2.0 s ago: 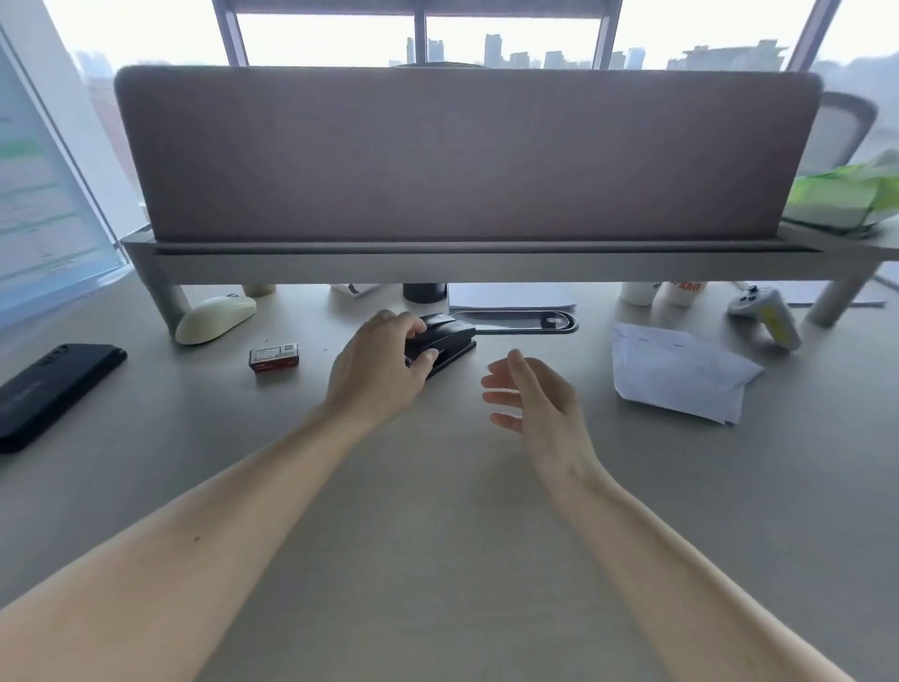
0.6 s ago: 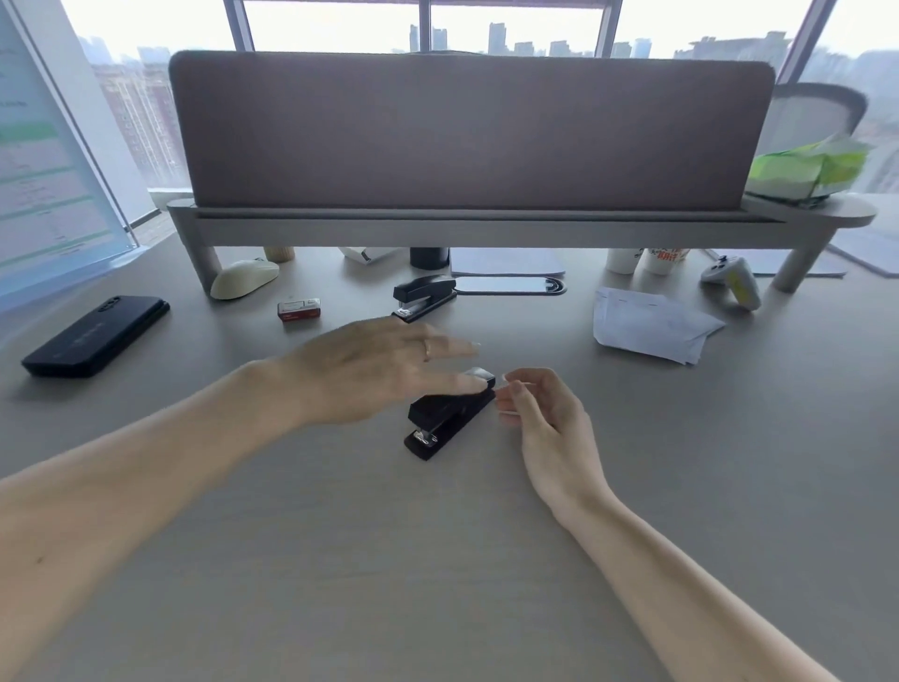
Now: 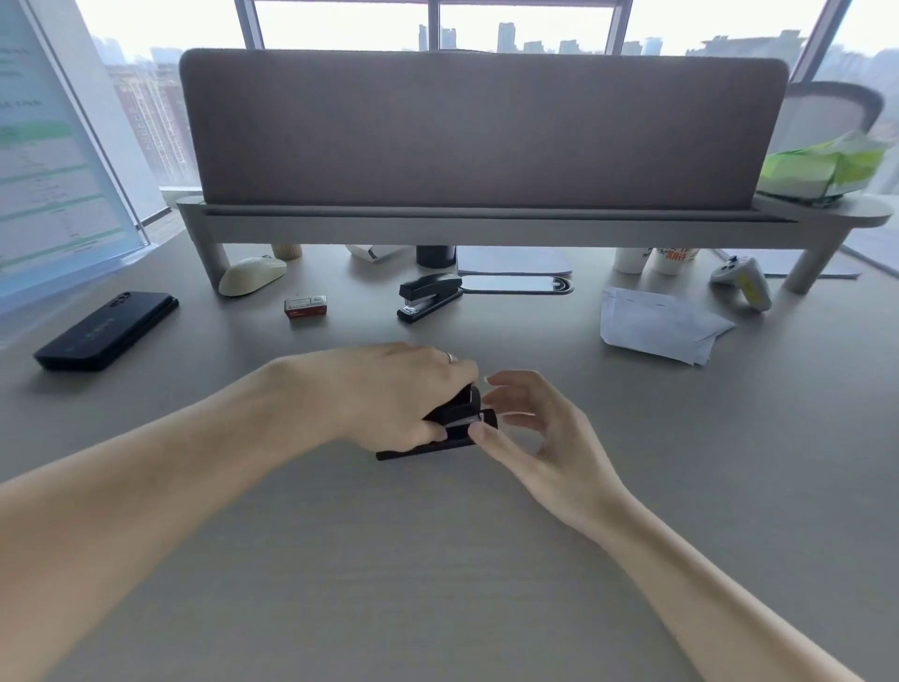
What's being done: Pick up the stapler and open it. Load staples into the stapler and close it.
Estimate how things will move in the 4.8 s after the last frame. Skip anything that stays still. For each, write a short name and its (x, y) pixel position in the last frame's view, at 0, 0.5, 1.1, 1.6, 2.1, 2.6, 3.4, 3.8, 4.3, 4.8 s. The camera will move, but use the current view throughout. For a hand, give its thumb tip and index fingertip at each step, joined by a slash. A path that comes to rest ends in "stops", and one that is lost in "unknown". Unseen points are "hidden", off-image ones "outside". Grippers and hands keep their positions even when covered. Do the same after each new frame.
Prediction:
black stapler: (441, 426) (472, 431) (445, 437) (425, 441) (430, 434) stops
small red and white staple box: (305, 305) (305, 305) (305, 305) (305, 305) (305, 305) (317, 305) (438, 334) (460, 390) (467, 392) (471, 394)
left hand: (450, 426)/(450, 399) (501, 439)/(494, 417) (413, 366)/(420, 368) (324, 416)/(331, 418) (319, 302)/(311, 303) (301, 317)/(326, 284) (442, 341)/(461, 325) (465, 402)/(476, 366) (462, 404)/(473, 376) (441, 412)/(444, 384)
right hand: (473, 427)/(481, 393) (485, 459)/(491, 400) (485, 457)/(493, 395) (486, 459)/(492, 392) (495, 369)/(487, 358) (518, 349)/(492, 363) (523, 348)/(491, 369) (545, 358)/(509, 378) (519, 360)/(500, 371) (495, 408)/(485, 380)

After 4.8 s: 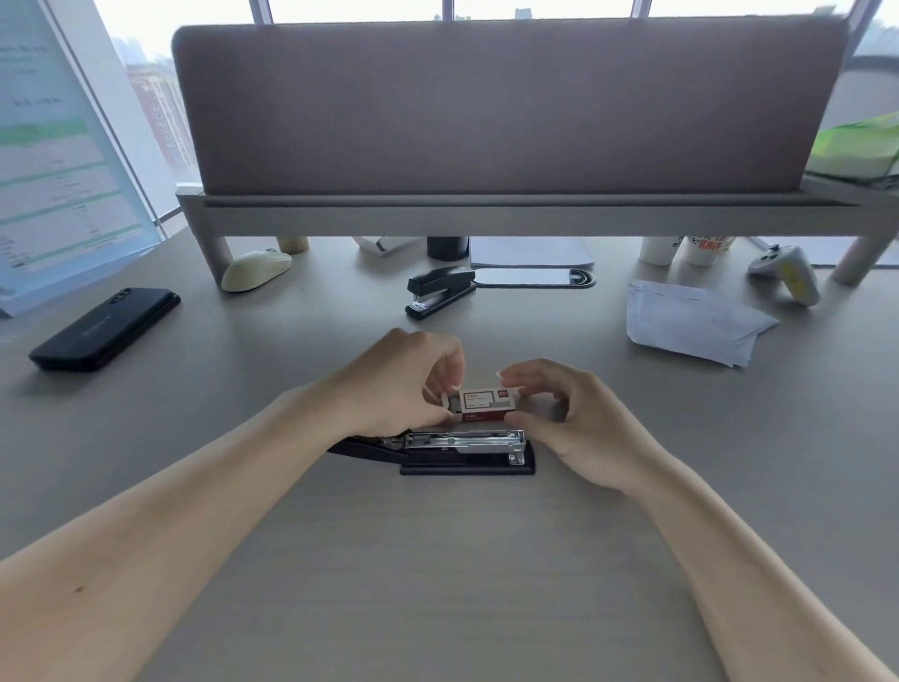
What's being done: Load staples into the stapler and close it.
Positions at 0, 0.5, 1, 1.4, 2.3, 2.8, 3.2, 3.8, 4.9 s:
black stapler: (437, 451) (437, 451) (437, 451) (437, 451) (437, 451) (437, 451) (469, 458) (477, 455) (445, 449)
strip of silver staples: hidden hidden (448, 405) (466, 364) (496, 388) (488, 391) (491, 432) (477, 441) hidden
left hand: (451, 419)/(454, 389) (431, 413)/(445, 390) (452, 408)/(446, 403) (469, 359)/(461, 365) (488, 398)/(496, 387) (477, 399)/(484, 393) (485, 438)/(493, 430) (476, 454)/(475, 436) (391, 441)/(398, 405)
right hand: (510, 415)/(499, 385) (509, 416)/(498, 386) (506, 415)/(498, 387) (521, 383)/(513, 360) (505, 395)/(496, 386) (503, 401)/(494, 383) (520, 462)/(518, 393) (517, 457)/(509, 397) (514, 451)/(506, 402)

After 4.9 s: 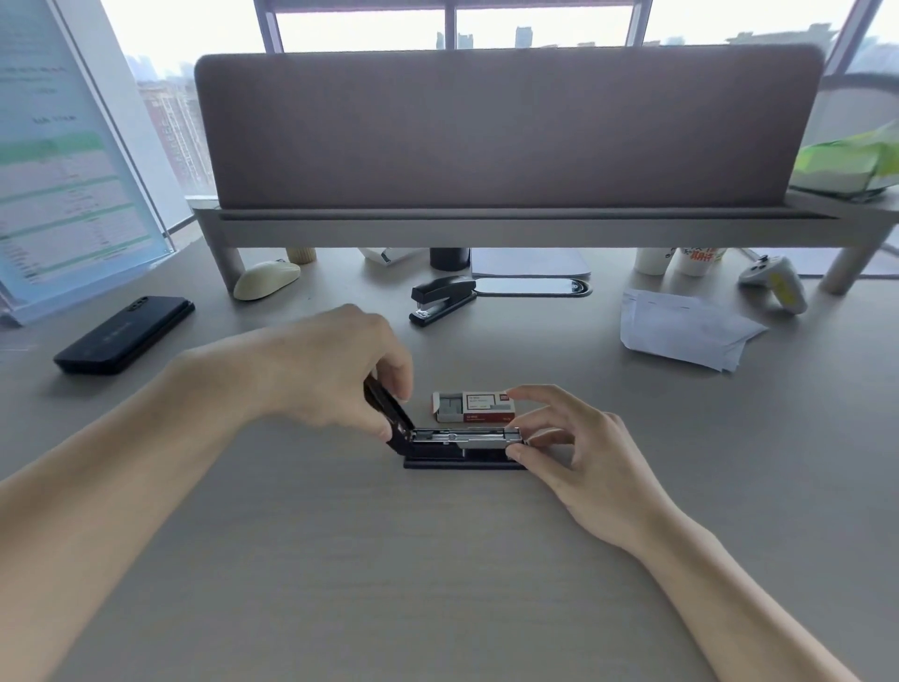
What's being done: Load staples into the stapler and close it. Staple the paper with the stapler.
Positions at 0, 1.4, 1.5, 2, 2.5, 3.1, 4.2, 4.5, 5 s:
black stapler: (447, 444) (510, 447) (511, 448) (473, 452) (473, 452) (473, 452) (473, 452) (489, 456) (493, 463)
small red and white staple box: (475, 406) (475, 406) (475, 406) (475, 406) (500, 392) (510, 390) (510, 390) hidden hidden
white paper sheet: (683, 328) (683, 328) (683, 328) (683, 328) (683, 328) (679, 323) (571, 355) (595, 426) (580, 450)
left hand: (397, 436)/(403, 404) (521, 386)/(500, 435) (523, 387)/(503, 434) (486, 377)/(493, 377) (500, 407)/(501, 383) (546, 391)/(542, 390) (545, 333)/(568, 358) (518, 387)/(522, 421) (527, 402)/(520, 436)
right hand: (512, 449)/(504, 402) (511, 462)/(512, 385) (510, 461)/(514, 385) (631, 386)/(607, 372) (639, 364)/(646, 339) (679, 354)/(672, 356) (624, 349)/(631, 332) (627, 409)/(612, 418) (618, 434)/(603, 445)

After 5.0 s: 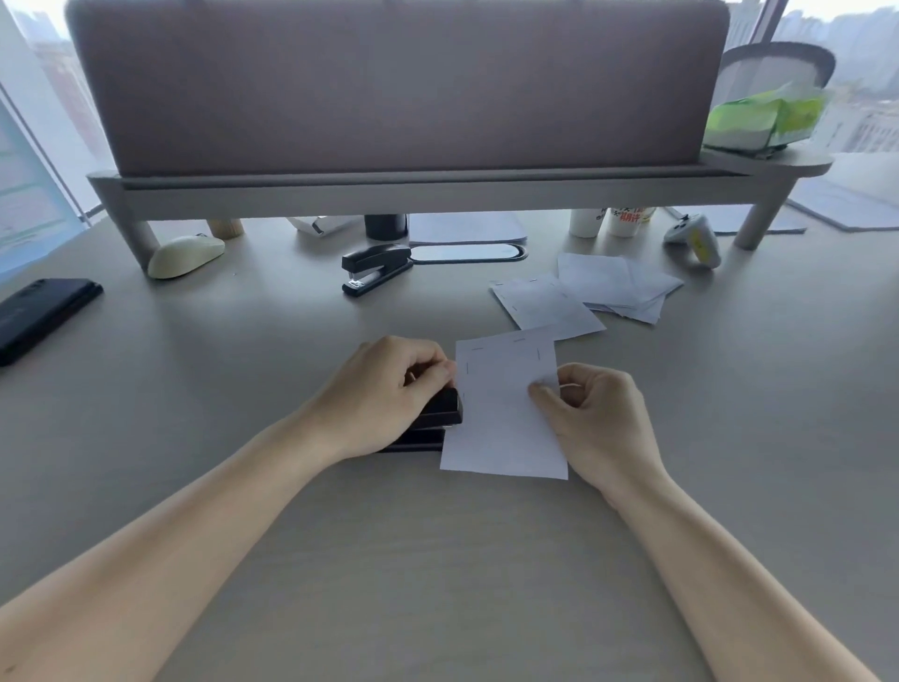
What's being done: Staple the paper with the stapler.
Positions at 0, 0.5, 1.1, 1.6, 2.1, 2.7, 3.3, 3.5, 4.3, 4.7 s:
left hand: (450, 360)/(445, 394) (459, 305)/(462, 309) (467, 337)/(467, 324) (467, 337)/(466, 324) (463, 336)/(465, 326) (464, 336)/(465, 328) (469, 338)/(471, 337) (469, 339)/(470, 334) (465, 341)/(468, 328) (437, 298)/(454, 316)

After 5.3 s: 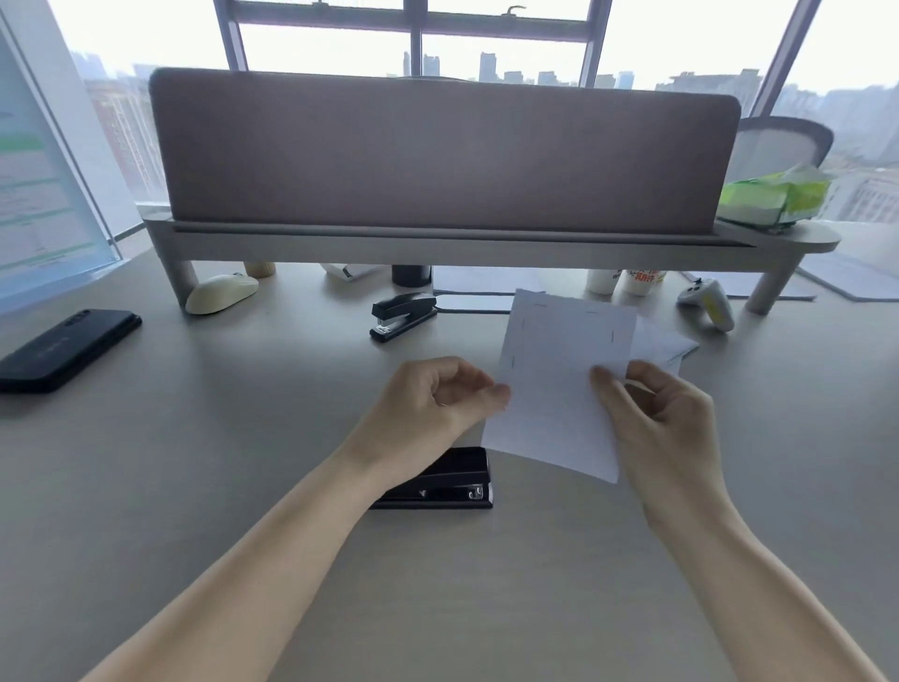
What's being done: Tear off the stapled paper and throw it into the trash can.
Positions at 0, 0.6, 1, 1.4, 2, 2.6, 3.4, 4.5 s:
white paper sheet: (562, 382) (467, 460) (459, 476) (454, 481) (446, 475) (443, 471) (445, 475) (861, 458)
left hand: (504, 389)/(499, 399) (429, 405)/(417, 426) (408, 421)/(418, 430) (404, 426)/(419, 432) (398, 422)/(404, 423) (394, 426)/(397, 423) (398, 424)/(400, 423) (747, 346)/(762, 386)
right hand: (596, 367)/(585, 377) (458, 399)/(468, 351) (459, 429)/(463, 431) (461, 424)/(460, 426) (478, 412)/(469, 427) (477, 412)/(473, 428) (467, 418)/(471, 425) outside

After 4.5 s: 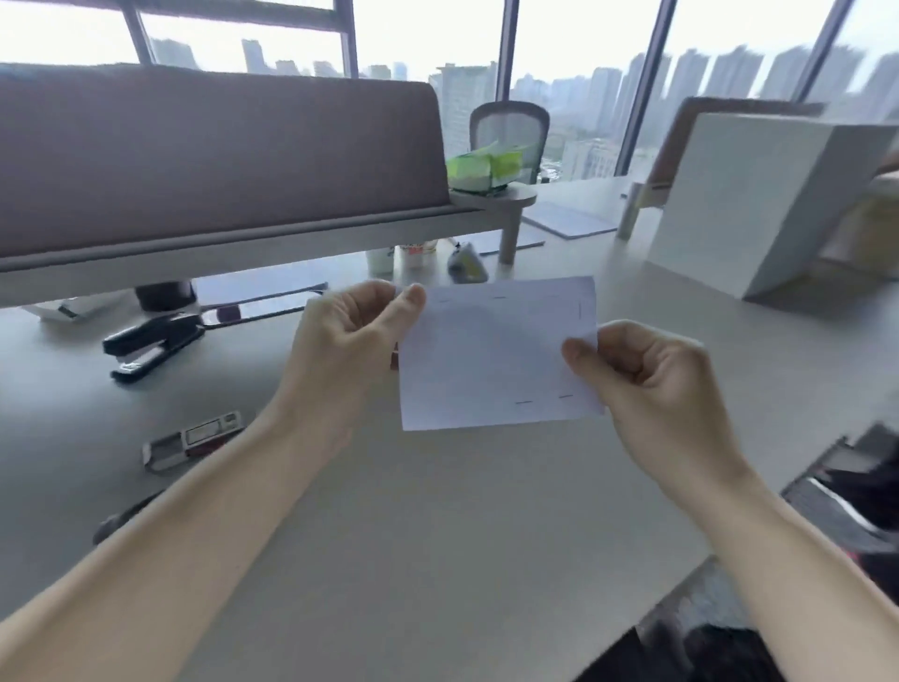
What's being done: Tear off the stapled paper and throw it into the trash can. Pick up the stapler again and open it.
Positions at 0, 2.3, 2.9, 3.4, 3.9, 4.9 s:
white paper sheet: (499, 353) hidden outside outside outside hidden

